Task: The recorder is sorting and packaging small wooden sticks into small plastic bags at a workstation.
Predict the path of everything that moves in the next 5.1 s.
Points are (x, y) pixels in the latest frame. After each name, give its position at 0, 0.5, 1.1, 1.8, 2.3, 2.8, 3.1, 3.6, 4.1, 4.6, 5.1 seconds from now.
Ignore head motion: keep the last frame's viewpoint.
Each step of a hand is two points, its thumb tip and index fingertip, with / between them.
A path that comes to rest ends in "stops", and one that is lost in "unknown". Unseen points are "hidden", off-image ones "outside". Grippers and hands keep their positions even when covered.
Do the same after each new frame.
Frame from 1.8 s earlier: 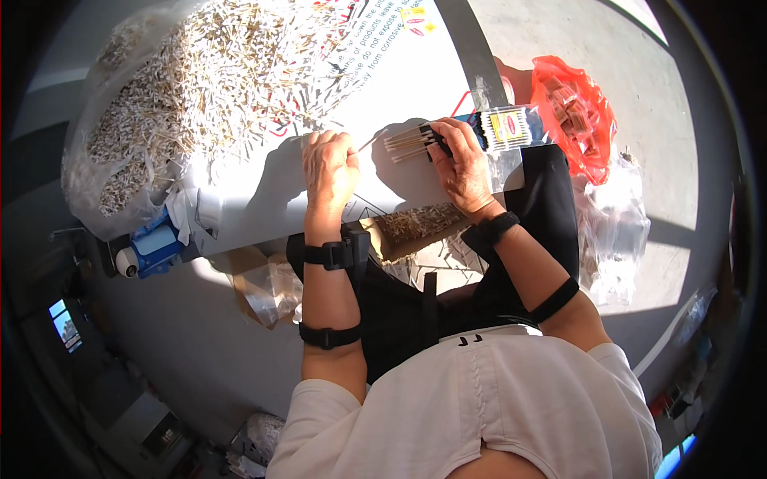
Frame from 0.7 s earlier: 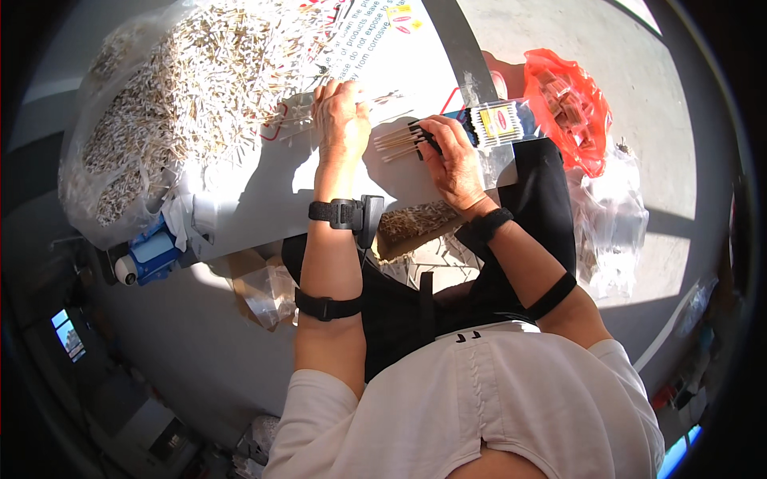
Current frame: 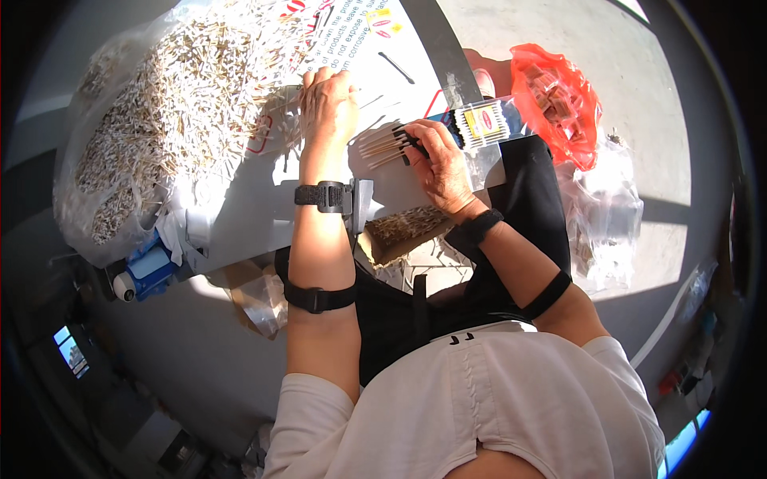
bunch of wooden cotton swabs: (383, 146) (383, 139) (383, 139) (386, 136) (401, 137) (397, 137) (410, 137) stops
left hand: (348, 94)/(350, 90) (303, 130)/(306, 117) (348, 91)/(352, 87) (350, 118)/(347, 99) (370, 102)/(357, 89) (364, 119)/(352, 94) (374, 123)/(363, 98) (374, 134)/(372, 117) (379, 128)/(381, 122) (376, 124)/(377, 120) (373, 121)/(377, 111)
right hand: (412, 148)/(411, 128) (407, 69)/(410, 62) (392, 103)/(387, 97) (406, 94)/(399, 75) (422, 84)/(412, 68) (423, 114)/(418, 91) (426, 112)/(420, 90) (426, 114)/(422, 93) (429, 113)/(424, 92) (432, 110)/(425, 91) (427, 101)/(417, 81)

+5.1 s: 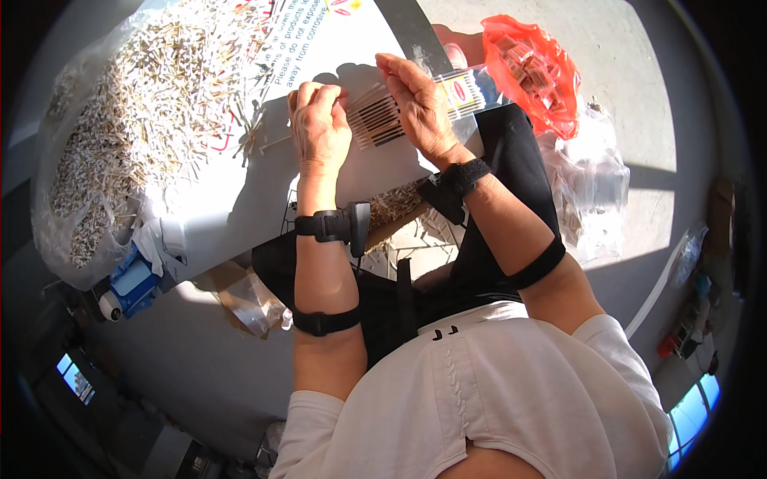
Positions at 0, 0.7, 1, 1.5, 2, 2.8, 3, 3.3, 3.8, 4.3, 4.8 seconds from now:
left hand: (337, 103)/(340, 92) (339, 98)/(331, 78) (330, 104)/(325, 82) (301, 143)/(290, 120) (416, 161)/(361, 110) (357, 146)/(317, 123) (405, 145)/(355, 104) (409, 151)/(360, 105) (409, 148)/(363, 104) unknown
right hand: (392, 76)/(379, 56) (382, 88)/(372, 66) (388, 94)/(382, 72) (424, 96)/(414, 78) (425, 133)/(423, 130) (410, 126)/(405, 117) (406, 122)/(407, 120) (399, 123)/(401, 120) (408, 113)/(409, 106) (451, 182)/(451, 180) (406, 131)/(417, 121)

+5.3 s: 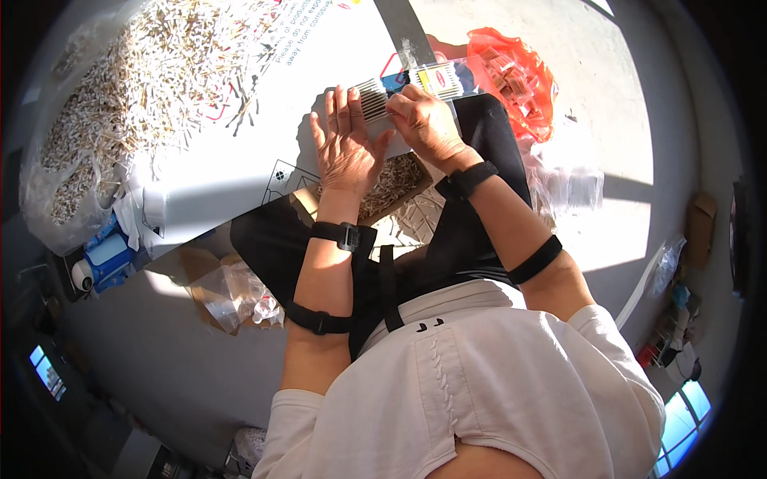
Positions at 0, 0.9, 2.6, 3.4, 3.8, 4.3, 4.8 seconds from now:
right hand: (391, 113)/(392, 109) (394, 120)/(391, 104) (393, 109)/(392, 104) (390, 97)/(384, 90) (392, 101)/(386, 94) (390, 92)/(382, 84) (389, 97)/(381, 90)

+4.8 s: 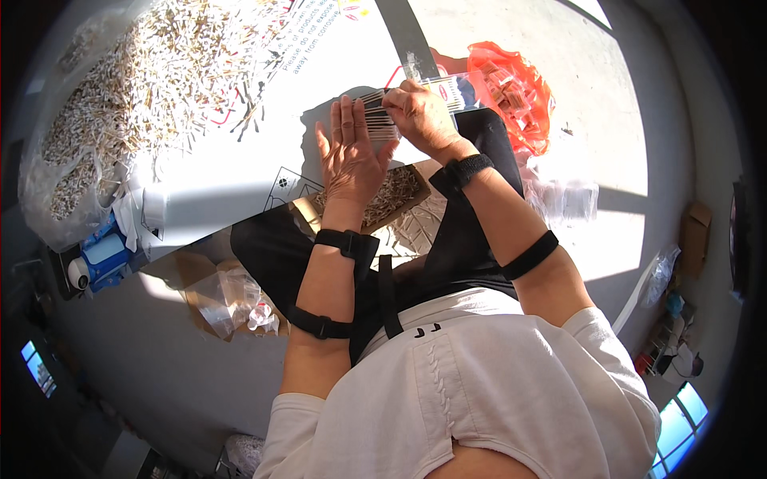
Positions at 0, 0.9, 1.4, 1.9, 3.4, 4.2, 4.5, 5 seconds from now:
small clear plastic swab bag with yellow label: (448, 92) (448, 92) (429, 93) (442, 96) stops
bunch of wooden cotton swabs: (378, 116) (377, 118) (379, 114) (401, 106) hidden hidden hidden hidden
right hand: (392, 110)/(384, 102) (398, 133)/(381, 101) (414, 111)/(419, 69) (421, 123)/(430, 77) (451, 77)/(431, 82) (431, 96)/(433, 91) (312, 124)/(312, 109) (335, 124)/(332, 115)

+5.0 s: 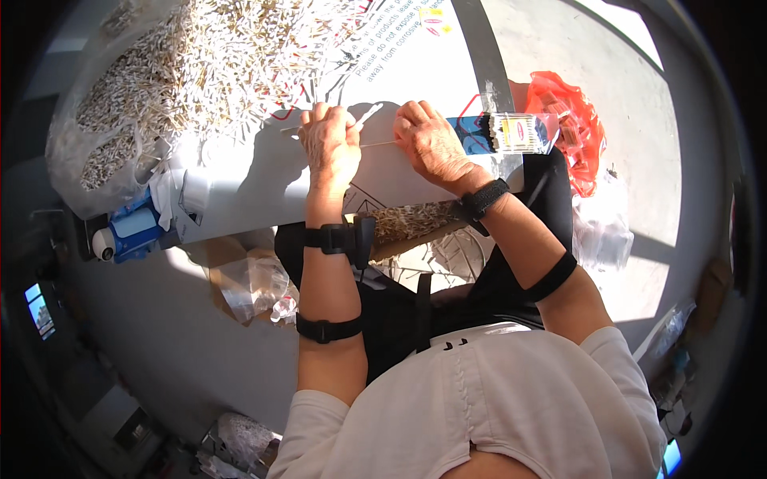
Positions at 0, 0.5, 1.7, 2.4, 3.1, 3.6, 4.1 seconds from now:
bunch of wooden cotton swabs: (372, 126) (399, 150) (402, 146) (406, 147) (401, 145) stops
left hand: (354, 127)/(348, 123) (340, 115)/(320, 112) (371, 108)/(373, 101) (380, 125)/(371, 119) (347, 96)/(343, 93) (320, 91)/(321, 78) (336, 71)/(330, 66)
right hand: (402, 139)/(399, 129) (430, 163)/(438, 153) (427, 164)/(433, 154) stops

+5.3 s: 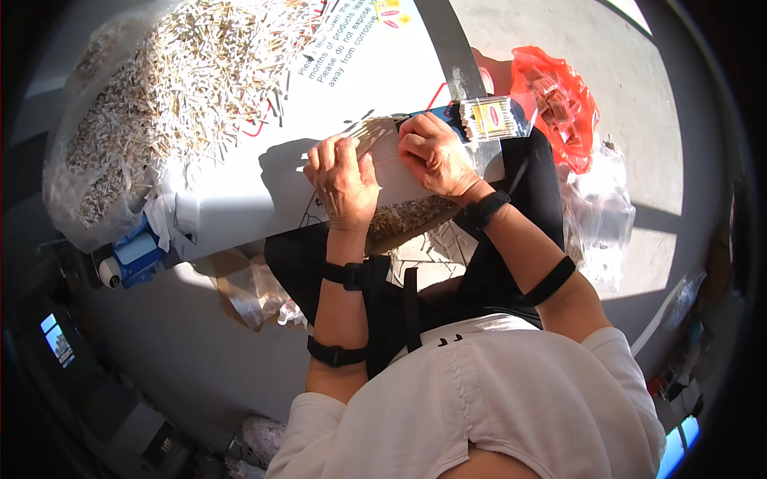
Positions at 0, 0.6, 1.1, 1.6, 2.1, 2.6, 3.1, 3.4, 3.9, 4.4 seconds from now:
bunch of wooden cotton swabs: (375, 135) (383, 139) (374, 141) (379, 137) (383, 147) (394, 143) (401, 136) (406, 133) (399, 135) (411, 136)
left hand: (366, 158)/(355, 137) (366, 141)/(364, 119) (345, 123)/(345, 118) (354, 139)/(352, 117) (350, 141)/(333, 115) (347, 131)/(340, 116) (419, 169)/(379, 119) (416, 166)/(378, 119) (383, 163)/(390, 156) (424, 175)/(401, 122)
right hand: (406, 156)/(408, 152) (409, 158)/(410, 152) (409, 160)/(410, 153) (400, 112)/(387, 88) (415, 124)/(409, 99) (421, 124)/(417, 98) (427, 119)/(418, 97) (427, 120)/(419, 98) (427, 122)/(422, 98) (434, 117)/(424, 99)

